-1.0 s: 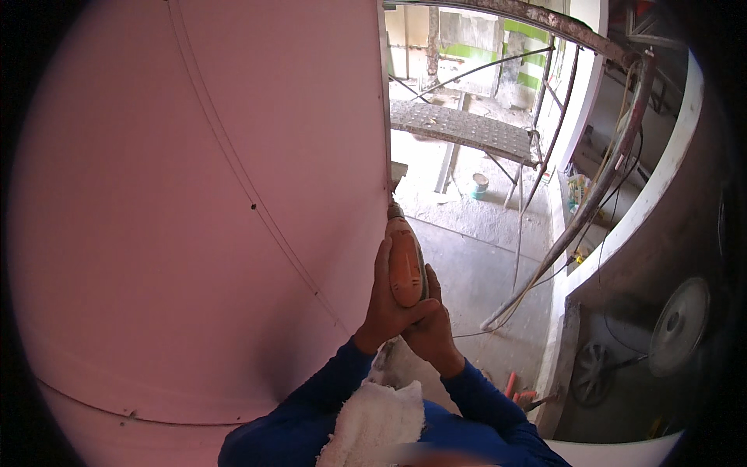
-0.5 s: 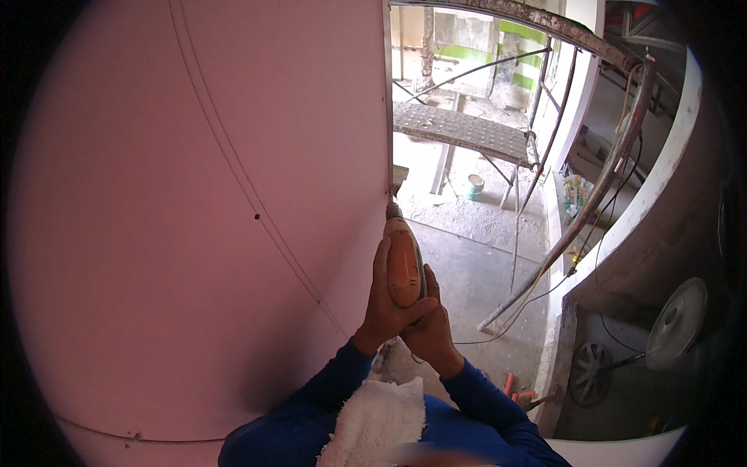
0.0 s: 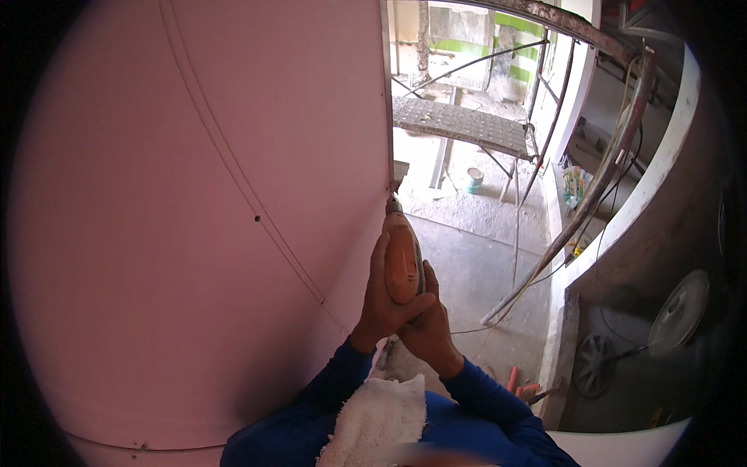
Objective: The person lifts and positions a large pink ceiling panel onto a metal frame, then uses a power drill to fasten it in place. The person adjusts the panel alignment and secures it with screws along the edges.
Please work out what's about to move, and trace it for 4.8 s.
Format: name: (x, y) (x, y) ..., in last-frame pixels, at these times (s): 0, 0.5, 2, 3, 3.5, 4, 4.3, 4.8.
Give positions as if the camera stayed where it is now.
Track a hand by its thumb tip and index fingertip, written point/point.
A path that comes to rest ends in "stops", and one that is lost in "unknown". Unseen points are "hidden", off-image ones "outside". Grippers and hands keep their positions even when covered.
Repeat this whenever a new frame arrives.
orange corded power drill: (402, 256) (387, 243) (380, 239) (380, 239) (381, 239) (389, 237) (393, 235) (397, 233)
left hand: (430, 298)/(386, 236) (392, 264)/(384, 237) (375, 262)/(381, 260) (376, 265)/(381, 261) (377, 265)/(382, 261) (391, 265)/(395, 264) (404, 270)/(408, 268) (410, 267)/(415, 264)
right hand: (389, 315)/(431, 260) (364, 314)/(412, 249) (348, 314)/(398, 253) (348, 316)/(399, 253) (349, 315)/(399, 253) (370, 306)/(409, 247) (380, 308)/(414, 254) (387, 306)/(423, 251)

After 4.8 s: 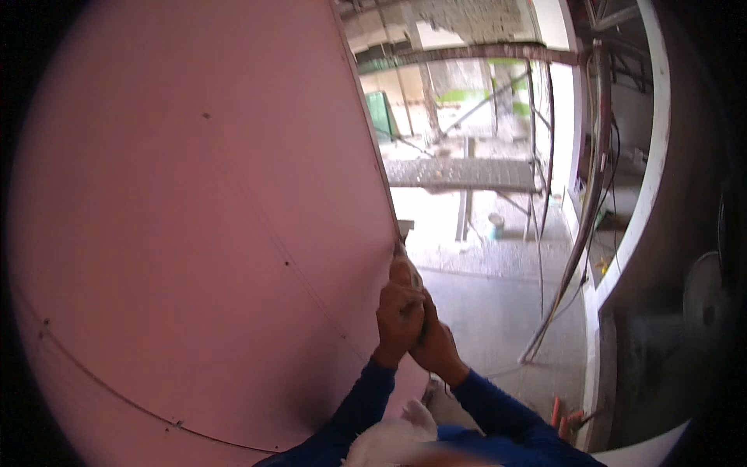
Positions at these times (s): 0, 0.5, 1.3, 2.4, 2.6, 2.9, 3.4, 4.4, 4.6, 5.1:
orange corded power drill: (405, 278) (467, 218) outside outside outside outside outside outside outside outside
left hand: (419, 305)/(422, 301) (374, 237)/(363, 211) unknown
right hand: (404, 342)/(430, 291) (475, 291)/(496, 226) outside outside outside outside outside outside outside outside

